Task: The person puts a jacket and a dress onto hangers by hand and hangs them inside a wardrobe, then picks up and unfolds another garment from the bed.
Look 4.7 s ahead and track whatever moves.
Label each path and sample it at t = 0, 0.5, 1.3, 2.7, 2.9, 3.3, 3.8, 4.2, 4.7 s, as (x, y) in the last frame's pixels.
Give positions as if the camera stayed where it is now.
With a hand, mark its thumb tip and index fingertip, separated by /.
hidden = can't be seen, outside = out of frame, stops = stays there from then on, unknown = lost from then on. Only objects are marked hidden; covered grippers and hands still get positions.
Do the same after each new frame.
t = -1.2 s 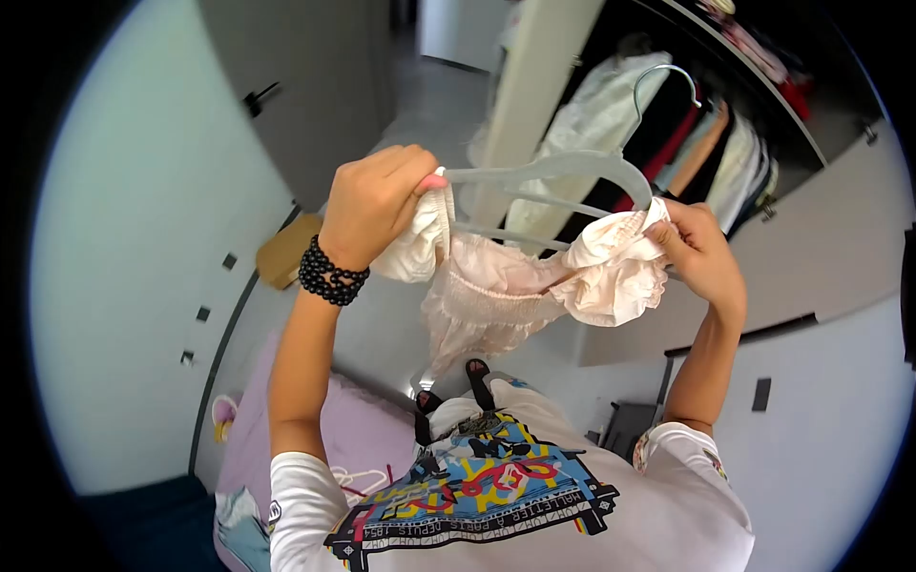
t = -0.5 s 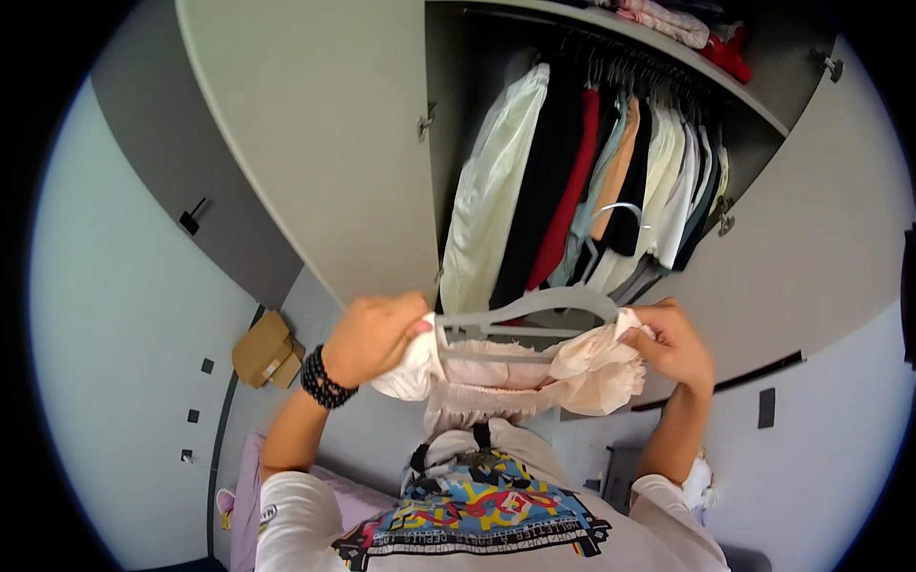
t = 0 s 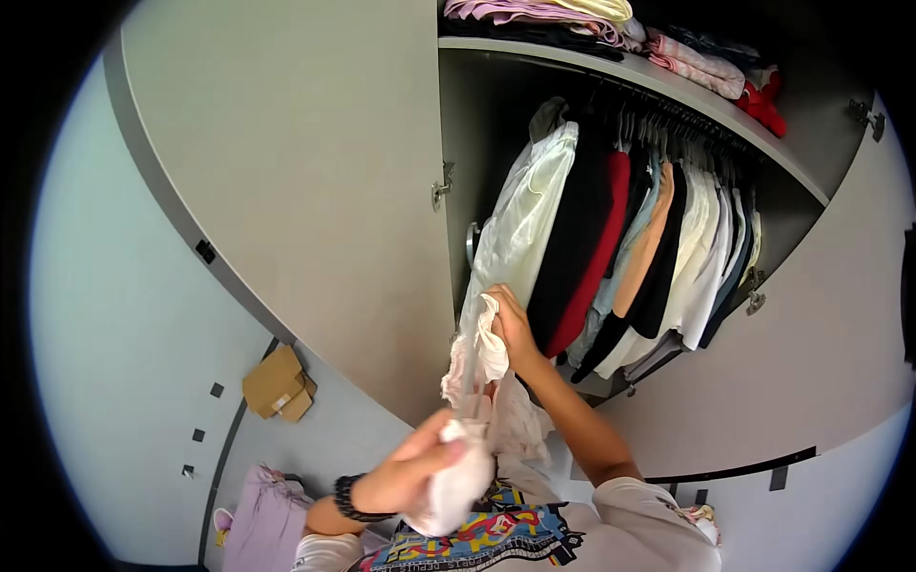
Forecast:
pale pink dress: (479, 422) (482, 294) (508, 249) hidden hidden hidden hidden hidden hidden
grey clothes hanger: (471, 343) (488, 198) (547, 121) hidden hidden hidden hidden hidden hidden
left hand: (460, 435)/(474, 419) (484, 237)/(494, 224) (555, 137)/(555, 144) (617, 501)/(627, 498) (620, 441)/(631, 439) (614, 428)/(624, 428) (624, 433)/(633, 428) (613, 453)/(626, 442) (611, 475)/(616, 467)
right hand: (485, 314)/(485, 300) (494, 189)/(495, 179) (534, 144)/(536, 137) (457, 328)/(455, 325) (410, 385)/(403, 386) (321, 355)/(310, 348) outside unknown

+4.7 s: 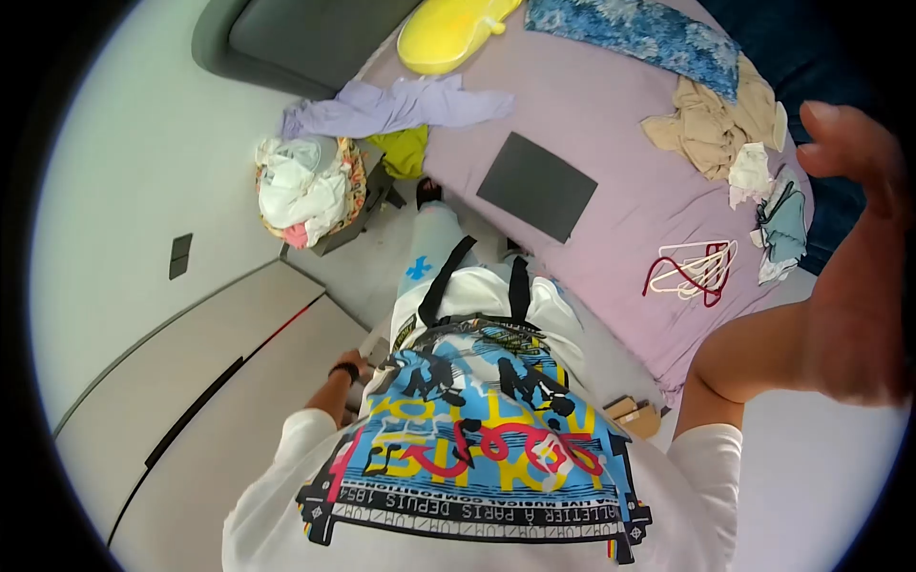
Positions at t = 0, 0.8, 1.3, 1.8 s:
lavender garment: (394, 107) (387, 103) (355, 75) outside
left hand: (364, 358)/(357, 355) (369, 128)/(373, 116) (303, 98)/(306, 81) outside
right hand: (818, 321)/(774, 184) (497, 112)/(496, 102) (527, 57)/(534, 56) unknown

